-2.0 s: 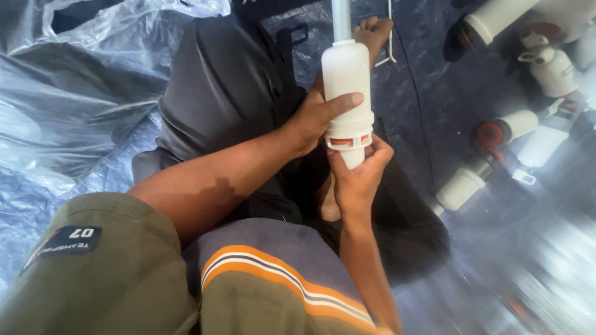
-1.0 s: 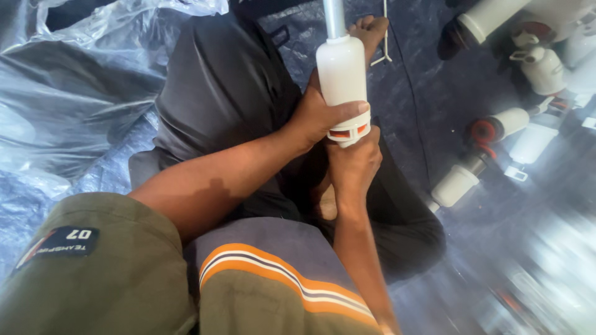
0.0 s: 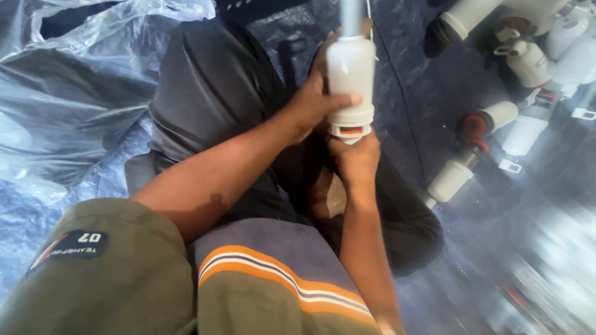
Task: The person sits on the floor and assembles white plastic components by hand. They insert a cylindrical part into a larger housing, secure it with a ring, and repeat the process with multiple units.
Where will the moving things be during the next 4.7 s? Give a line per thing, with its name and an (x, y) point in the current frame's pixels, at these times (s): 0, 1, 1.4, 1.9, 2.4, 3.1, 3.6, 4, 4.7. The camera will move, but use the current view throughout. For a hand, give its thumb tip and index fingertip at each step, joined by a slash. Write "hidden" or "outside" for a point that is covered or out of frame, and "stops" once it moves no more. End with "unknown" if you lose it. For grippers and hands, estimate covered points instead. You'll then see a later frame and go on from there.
white flush valve with slotted base: (351, 79) (327, 72) (349, 89) (357, 90) (351, 83) (350, 84) (371, 91) (369, 81) (383, 101)
left hand: (356, 97)/(335, 36) (351, 76)/(339, 41) (358, 108)/(363, 79) (364, 117)/(364, 83) (368, 104)/(352, 56) (371, 102)/(348, 61) (369, 121)/(382, 76) (388, 99)/(375, 54) (361, 121)/(404, 108)
right hand: (330, 139)/(344, 128) (323, 113)/(348, 116) (320, 157)/(320, 137) (322, 151)/(328, 136) (322, 133)/(335, 131) (329, 129)/(352, 126) (341, 166)/(329, 147) (330, 136)/(346, 129) (326, 163)/(324, 139)

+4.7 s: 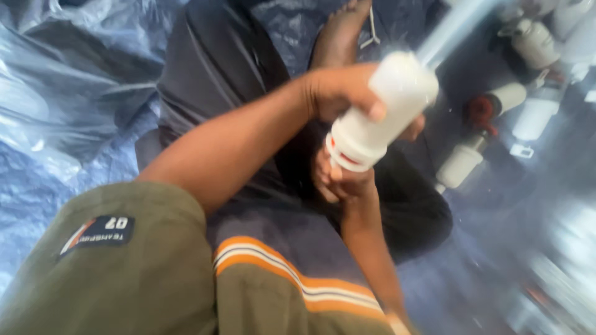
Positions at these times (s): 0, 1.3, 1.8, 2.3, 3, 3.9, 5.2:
white flush valve with slotted base: (395, 98) (387, 73) (378, 101) (377, 89) (379, 117) (364, 113) (365, 97)
left hand: (374, 117)/(416, 104) (416, 96)/(387, 50) (381, 121)/(402, 87) (397, 113)/(380, 62) (378, 140)/(396, 122) (387, 127)/(365, 85) (389, 108)/(351, 73)
right hand: (334, 159)/(332, 135) (342, 114)/(362, 111) (323, 152)/(330, 133) (326, 136)/(333, 128) (325, 170)/(326, 151) (322, 146)/(329, 140) (326, 148)/(332, 139)

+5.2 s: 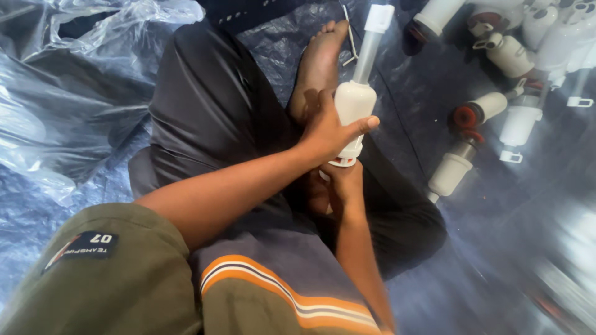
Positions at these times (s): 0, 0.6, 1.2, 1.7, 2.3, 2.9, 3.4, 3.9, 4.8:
white flush valve with slotted base: (354, 110) (353, 120) (354, 127) (341, 114) (358, 124) (364, 120) (335, 107) (330, 99) (321, 69)
left hand: (376, 119)/(339, 88) (374, 133)/(371, 107) (369, 135)/(374, 122) (357, 116)/(336, 88) (368, 142)/(362, 108) (117, 49)/(121, 34) (98, 27)/(93, 22) (100, 38)/(105, 36) (329, 49)/(323, 29)
right hand: (319, 161)/(325, 152) (309, 166)/(314, 153) (320, 193)/(315, 176) (310, 170)/(309, 159) (315, 169)/(320, 164) (353, 167)/(381, 158) (345, 132)/(376, 108) (337, 118)/(370, 86) (324, 85)/(351, 41)

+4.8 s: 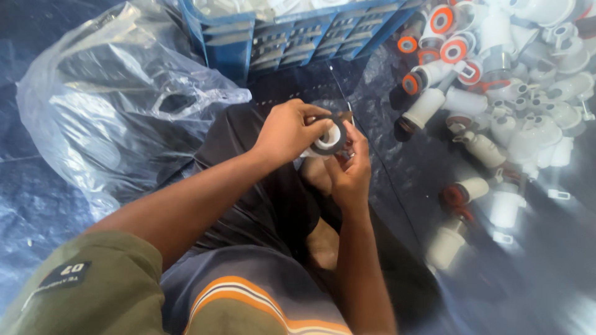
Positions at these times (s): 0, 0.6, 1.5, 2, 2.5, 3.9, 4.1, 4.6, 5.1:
white flush valve with slotted base: (321, 140) (314, 139) (312, 142) (313, 157) (315, 145) (315, 148) (317, 146) (320, 138) (318, 144)
black rubber washer: (328, 136) (323, 136) (318, 140) (317, 155) (313, 145) (314, 148) (314, 146) (313, 137) (312, 141)
left hand: (327, 127)/(323, 114) (318, 111)/(322, 121) (313, 129)/(321, 115) (312, 148)/(322, 135) (308, 153)/(321, 126) (305, 139)/(313, 126) (306, 139)/(311, 124) (308, 146)/(312, 120) (310, 154)/(312, 125)
right hand: (323, 151)/(343, 123) (344, 136)/(337, 130) (340, 141)/(342, 135) (330, 163)/(331, 141) (325, 155)/(330, 130) (330, 149)/(334, 130) (328, 146)/(331, 132) (323, 151)/(331, 123) (320, 157)/(329, 128)

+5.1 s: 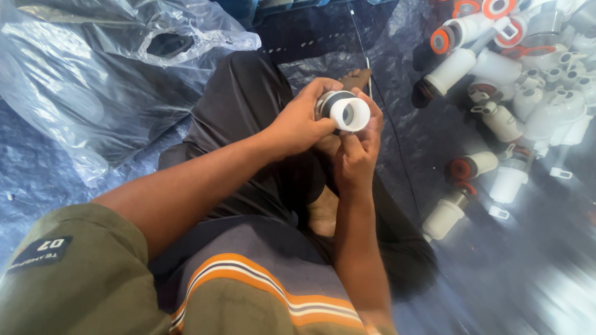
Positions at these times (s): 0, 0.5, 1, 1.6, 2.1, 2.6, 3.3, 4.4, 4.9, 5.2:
white flush valve with slotted base: (344, 112) (333, 146) (322, 147) outside outside hidden hidden hidden hidden hidden
black rubber washer: (337, 107) (330, 141) hidden hidden hidden hidden hidden hidden hidden hidden
white flush valve with orange seal: (449, 73) (449, 73) (449, 73) (449, 73) (449, 73) (449, 73) (463, 83) (422, 95) (388, 178) (390, 172)
left hand: (332, 122)/(339, 88) (318, 152)/(337, 121) (317, 168)/(334, 152) (0, 122)/(6, 110) (81, 170)/(75, 170) outside (341, 68)/(334, 64) (339, 83)/(341, 53) unknown
right hand: (345, 127)/(359, 93) (337, 162)/(350, 130) (343, 172)/(342, 160) (287, 190)/(283, 164) (287, 179)/(286, 167) (314, 188)/(315, 174) (434, 91)/(466, 96) (435, 125)/(472, 109) (390, 195)/(419, 179) (363, 192)/(392, 168)

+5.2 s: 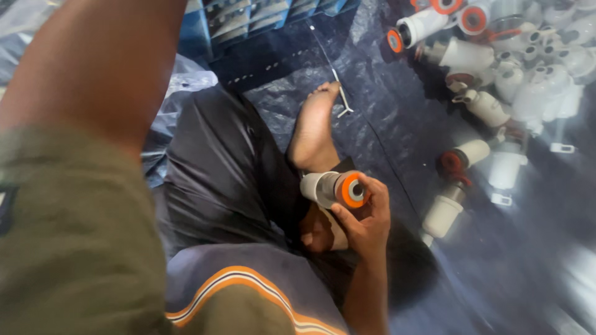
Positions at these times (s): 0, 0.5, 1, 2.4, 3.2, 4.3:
white flush valve with orange seal: (331, 189) (324, 188) (318, 187) (330, 150) stops
white slotted threaded base: hidden (354, 164) (337, 205) (314, 202) (312, 200) (311, 206)
right hand: (335, 204)/(360, 176) (397, 182)/(363, 155) (350, 206)/(359, 176) (325, 200)/(335, 184) (322, 202)/(331, 187) (319, 210)/(329, 192)

